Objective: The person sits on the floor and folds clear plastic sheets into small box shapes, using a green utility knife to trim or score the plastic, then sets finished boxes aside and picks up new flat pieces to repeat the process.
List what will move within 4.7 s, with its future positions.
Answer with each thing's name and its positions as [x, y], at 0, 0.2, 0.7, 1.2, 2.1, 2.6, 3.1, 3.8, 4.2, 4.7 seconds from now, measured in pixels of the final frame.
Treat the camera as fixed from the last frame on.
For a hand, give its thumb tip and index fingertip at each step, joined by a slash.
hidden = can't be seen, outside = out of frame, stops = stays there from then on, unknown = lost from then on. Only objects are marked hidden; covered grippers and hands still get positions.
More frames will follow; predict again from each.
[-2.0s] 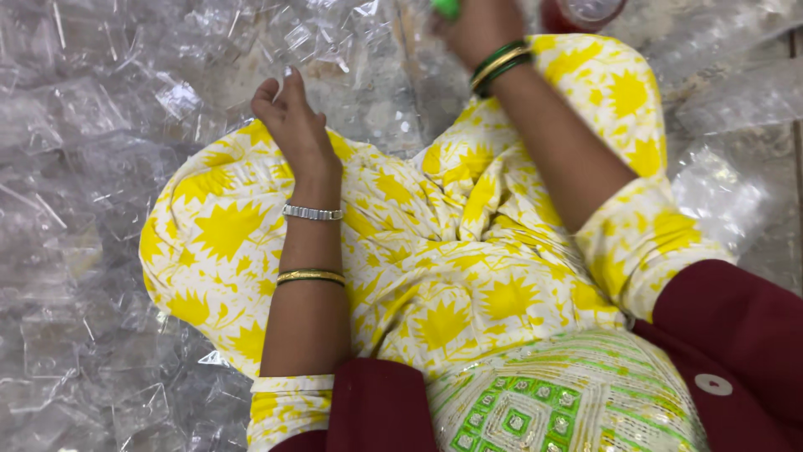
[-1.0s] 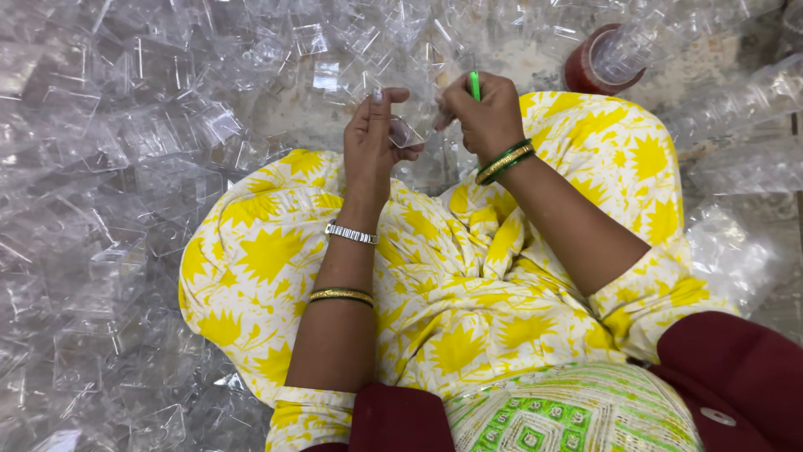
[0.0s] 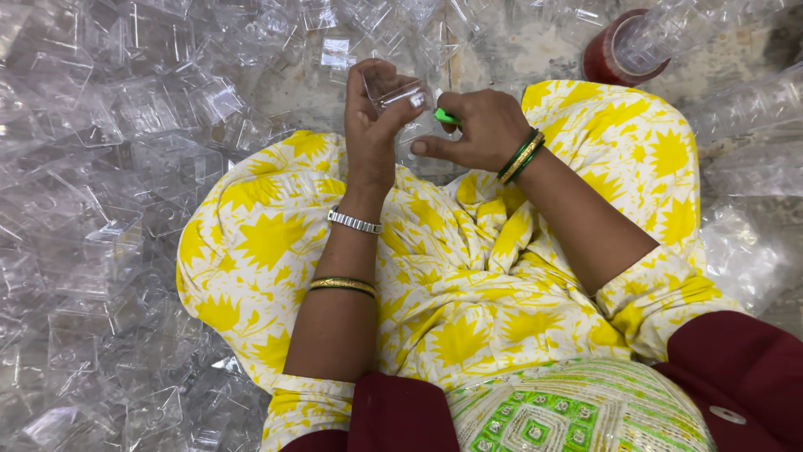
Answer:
green utility knife: [449, 119] [450, 122] [447, 114] [442, 116] [473, 132] [457, 108] [441, 132] [441, 121] [433, 127] [507, 80]
small clear plastic box: [394, 92] [403, 90] [392, 98] [388, 96] [443, 106] [387, 101] [396, 105] [384, 105] [380, 99] [406, 87]
left hand: [415, 104]/[389, 65] [421, 108]/[394, 64] [398, 97]/[378, 62] [391, 95]/[376, 64] [423, 107]/[407, 51] [406, 88]/[367, 70] [423, 97]/[378, 71] [404, 87]/[363, 72] [379, 83]/[354, 70] [440, 113]/[379, 62]
right hand: [416, 151]/[455, 129] [416, 147]/[458, 131] [410, 137]/[452, 128] [408, 122]/[443, 124] [444, 106]/[456, 118] [422, 115]/[449, 114] [408, 159]/[453, 145] [404, 149]/[450, 137] [400, 136]/[439, 138] [465, 68]/[469, 66]

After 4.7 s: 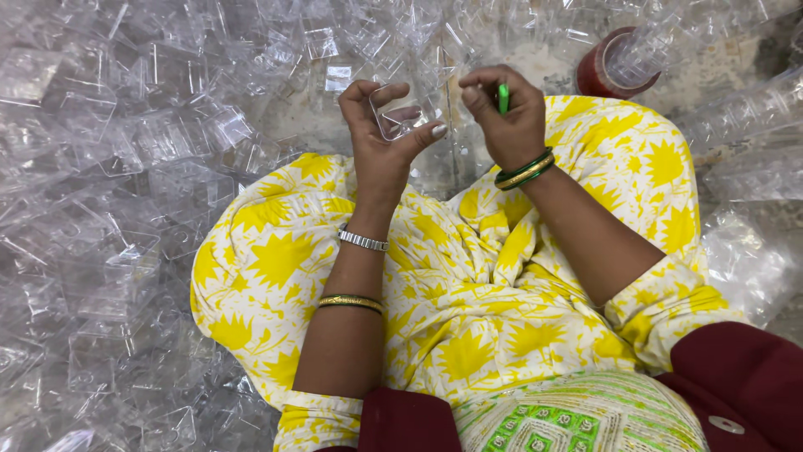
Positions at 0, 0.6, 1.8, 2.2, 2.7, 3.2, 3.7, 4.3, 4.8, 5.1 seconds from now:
green utility knife: [503, 99] [470, 104] [459, 127] [457, 120] [442, 128] [469, 113] [458, 123] [497, 117] [712, 168] outside
small clear plastic box: [406, 109] [435, 122] [411, 118] [412, 116] [407, 113] [418, 118] [432, 133] [449, 122] hidden hidden
left hand: [440, 132]/[380, 87] [458, 150]/[422, 90] [438, 143]/[399, 93] [429, 134]/[392, 82] [405, 132]/[383, 74] [434, 135]/[385, 83] [448, 158]/[396, 75] [447, 159]/[376, 74] [414, 132]/[368, 85] [408, 134]/[373, 93]
right hand: [462, 89]/[467, 87] [440, 157]/[467, 103] [422, 146]/[463, 130] [422, 136]/[463, 124] [414, 131]/[444, 138] [426, 148]/[471, 120] [424, 166]/[466, 129] [480, 112]/[481, 102] unknown

